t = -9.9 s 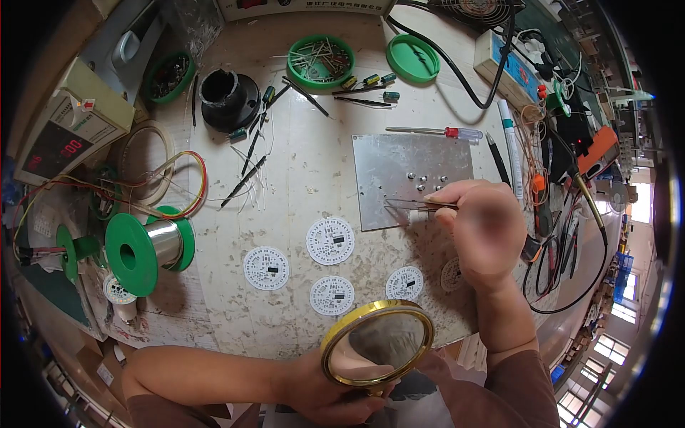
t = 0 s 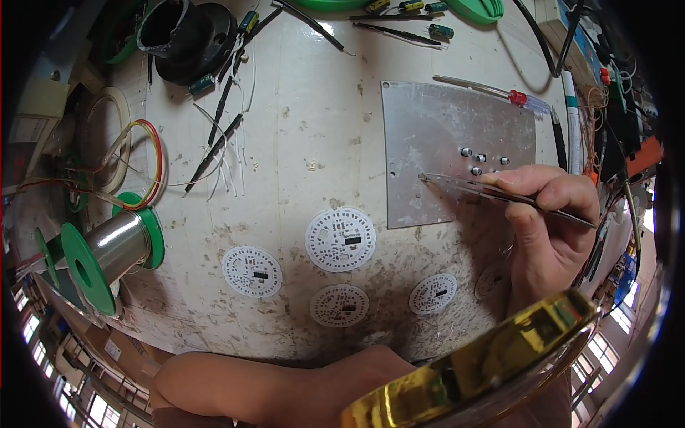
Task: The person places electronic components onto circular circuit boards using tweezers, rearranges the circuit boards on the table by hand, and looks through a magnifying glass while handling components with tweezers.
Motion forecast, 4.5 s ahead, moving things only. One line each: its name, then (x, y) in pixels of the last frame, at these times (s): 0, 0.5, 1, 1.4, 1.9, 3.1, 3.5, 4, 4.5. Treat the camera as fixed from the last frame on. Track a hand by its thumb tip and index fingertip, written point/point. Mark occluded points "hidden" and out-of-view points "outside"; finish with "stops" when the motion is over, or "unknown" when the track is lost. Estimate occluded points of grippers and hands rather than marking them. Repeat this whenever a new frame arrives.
metal tweezers: (505, 196) (505, 193) (554, 302) (529, 327) (518, 336) (518, 322) (508, 322) (516, 325) (508, 321)
gold-rimmed magnifying glass: hidden hidden (461, 385) (456, 364) (445, 347) (449, 351) stops
tiny electronic component: (423, 177) (423, 176) (479, 275) (474, 314) hidden hidden hidden hidden hidden
right hand: (511, 217)/(541, 197) (516, 213)/(542, 194) (558, 330)/(590, 308) (523, 339)/(548, 326) (497, 340)/(527, 334) (497, 329)/(528, 317) stops

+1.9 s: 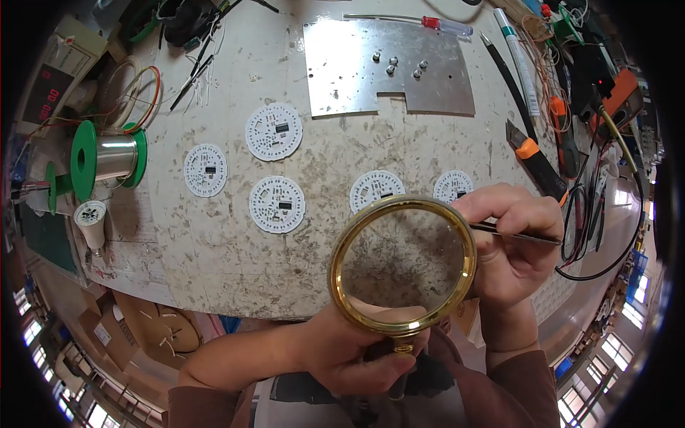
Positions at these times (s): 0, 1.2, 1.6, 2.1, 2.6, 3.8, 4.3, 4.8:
metal tweezers: (488, 228) (485, 213) (471, 214) (482, 216) (470, 213) (482, 226) (483, 227) (567, 182)
gold-rimmed magnifying glass: (402, 264) (406, 266) (404, 268) (406, 267) (405, 268) (402, 265) (402, 265) (465, 231)
left hand: (405, 364)/(426, 345) (399, 367)/(451, 298) (399, 367)/(448, 304) (399, 367)/(449, 303) (400, 363)/(448, 297) (401, 360)/(441, 312) (398, 358)/(440, 300) (454, 372)/(465, 347)
right hand: (462, 237)/(501, 224) (459, 226)/(496, 206) (457, 230)/(492, 208) (457, 226)/(491, 210) (459, 226)/(492, 208) (463, 239)/(494, 222) (466, 238)/(494, 225) (529, 189)/(569, 171)

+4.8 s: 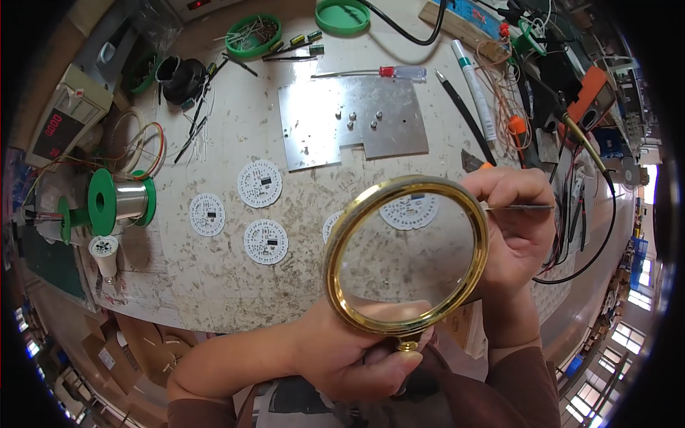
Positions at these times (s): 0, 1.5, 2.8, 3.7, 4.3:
gold-rimmed magnifying glass: (407, 255) (409, 239) stops
left hand: (405, 364)/(417, 346) (416, 329)/(431, 308) (415, 325)/(420, 314) (419, 322)/(423, 313) (413, 324)/(447, 276)
right hand: (456, 218)/(494, 197) (454, 183)/(485, 164) (453, 181)/(480, 167) stops

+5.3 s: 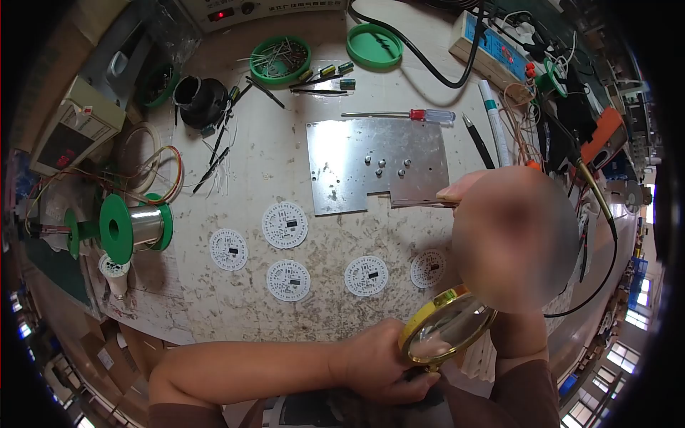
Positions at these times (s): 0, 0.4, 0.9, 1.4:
metal tweezers: (444, 203) (408, 176) (403, 172) (397, 173)
right hand: (451, 211)/(484, 197) (395, 183)/(418, 167) (392, 180)/(414, 163) (387, 183)/(408, 168)

